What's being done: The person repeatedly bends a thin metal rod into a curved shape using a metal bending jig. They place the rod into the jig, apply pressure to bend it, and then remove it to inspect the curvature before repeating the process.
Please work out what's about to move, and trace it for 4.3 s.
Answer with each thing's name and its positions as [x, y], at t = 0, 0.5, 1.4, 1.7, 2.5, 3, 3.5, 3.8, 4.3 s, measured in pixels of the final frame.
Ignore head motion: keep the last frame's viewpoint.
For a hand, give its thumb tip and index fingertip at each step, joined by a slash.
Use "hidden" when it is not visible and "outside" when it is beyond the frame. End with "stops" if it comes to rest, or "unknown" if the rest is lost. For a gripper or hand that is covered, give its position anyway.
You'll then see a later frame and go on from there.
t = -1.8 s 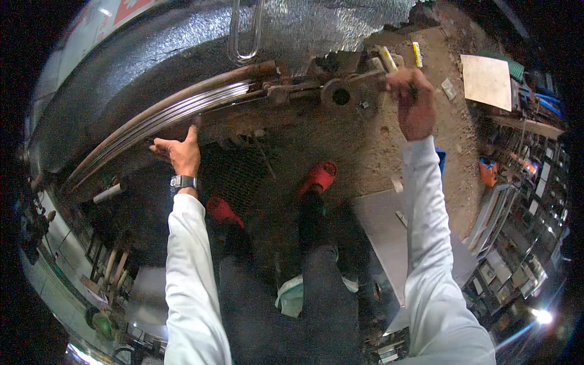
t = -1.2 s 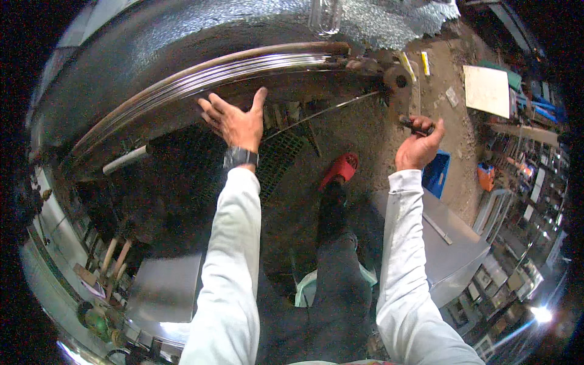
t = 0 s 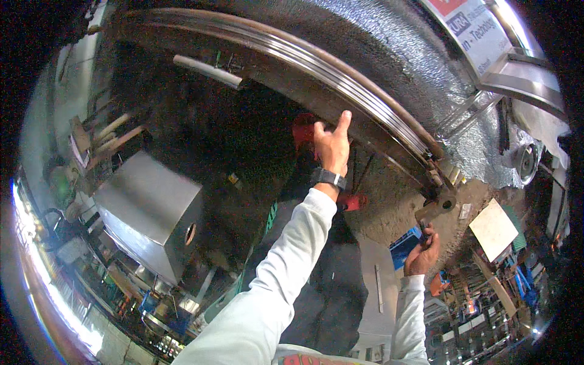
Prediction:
rusty bending jig lever: [431, 213] [425, 213] [445, 228] [444, 223] [445, 218] [458, 231] [494, 195] [523, 197] [523, 197]
thin steel rod: [381, 155] [378, 143] [395, 170] [402, 170] [402, 170] [402, 170] [389, 168] [385, 165] [395, 172]
left hand: [345, 113]/[335, 118] [336, 104]/[319, 108] [388, 165]/[391, 160] [393, 159]/[395, 155] [399, 155]/[406, 151] [385, 165]/[389, 160] [372, 165]/[380, 160] [364, 160]/[370, 157] [363, 163]/[369, 157]
right hand: [435, 235]/[426, 230] [433, 232]/[426, 224] [431, 231]/[422, 229] [431, 230]/[422, 229] [421, 226]/[424, 220] [439, 235]/[437, 234] [467, 189]/[471, 186] [445, 186]/[451, 196] [424, 196]/[439, 189]

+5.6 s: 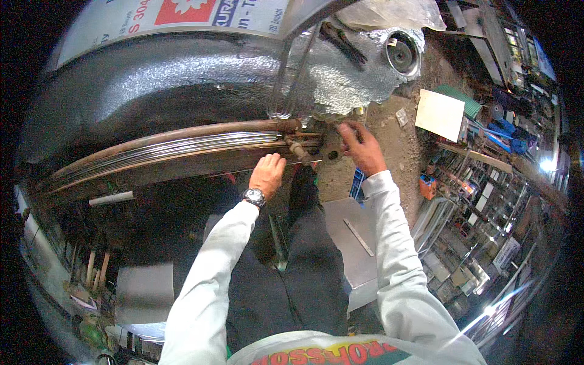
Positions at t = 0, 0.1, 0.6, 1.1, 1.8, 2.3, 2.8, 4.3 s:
thin steel rod: [292, 164] [313, 163] [355, 154] [439, 180] [399, 177] [397, 189] [392, 189] [391, 191]
bunch of U-shaped steel rods: [292, 78] [292, 78] [292, 78] [292, 78] [303, 56] [303, 60] [307, 60] [321, 71]
left hand: [281, 170]/[284, 162] [290, 171]/[294, 161] [316, 174]/[315, 171] [256, 124]/[250, 119] [262, 106]/[254, 106] [265, 100]/[259, 99] [258, 102]/[263, 105] [273, 108]/[254, 102]
right hand: [349, 129]/[353, 129] [366, 136]/[369, 131] [401, 154]/[395, 144] [457, 191]/[456, 189] [417, 195]/[416, 194] [414, 199]/[412, 199] [408, 201]/[407, 200] [404, 203]/[402, 202]

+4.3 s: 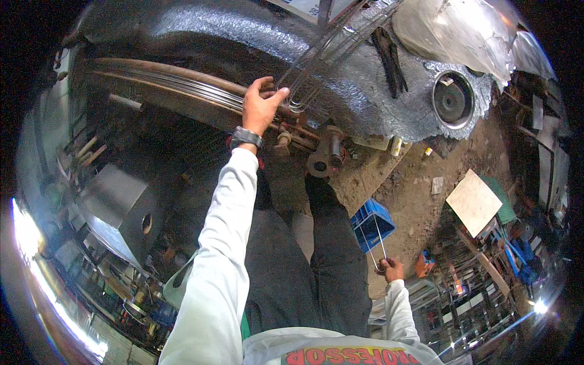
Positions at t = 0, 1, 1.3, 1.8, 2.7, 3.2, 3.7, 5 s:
thin steel rod: [377, 242] [362, 244] [363, 243] [365, 240] outside hidden hidden hidden
U-shaped steel rod: hidden hidden hidden [316, 65] [74, 276] hidden hidden hidden
bunch of U-shaped steel rods: [324, 59] [450, 92] [412, 88] outside stops
left hand: [285, 91]/[272, 78] [302, 79]/[311, 84] [290, 83]/[292, 82] [284, 95]/[277, 94] unknown
right hand: [382, 260]/[381, 259] [359, 261]/[358, 260] [361, 261]/[360, 259] [364, 259]/[362, 258] [428, 266]/[432, 263] unknown

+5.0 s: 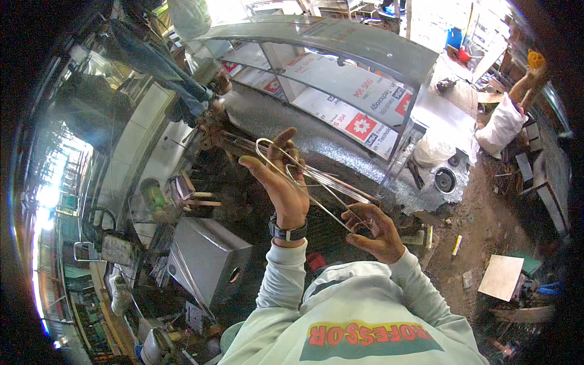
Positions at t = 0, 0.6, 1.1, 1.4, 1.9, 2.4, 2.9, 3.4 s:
thin steel rod: [319, 192] [366, 135] [408, 164] [411, 167] [425, 169] [381, 212] [332, 221] [323, 240]
U-shaped steel rod: [299, 181] [367, 140] [408, 164] [411, 167] [423, 163] [382, 202] [499, 184] hidden
left hand: [241, 157]/[286, 135] [381, 182]/[364, 168] [389, 197]/[368, 177] [380, 197]/[358, 176] [397, 195]/[390, 185] [369, 164]/[374, 165] [230, 168]/[239, 148] [253, 187]/[266, 173]
right hand: [349, 239]/[350, 208] [431, 148]/[396, 128] [479, 84]/[420, 125] [481, 85]/[440, 129] [489, 86]/[442, 115] [397, 161]/[377, 153] [520, 156]/[505, 144] [367, 255]/[374, 219]

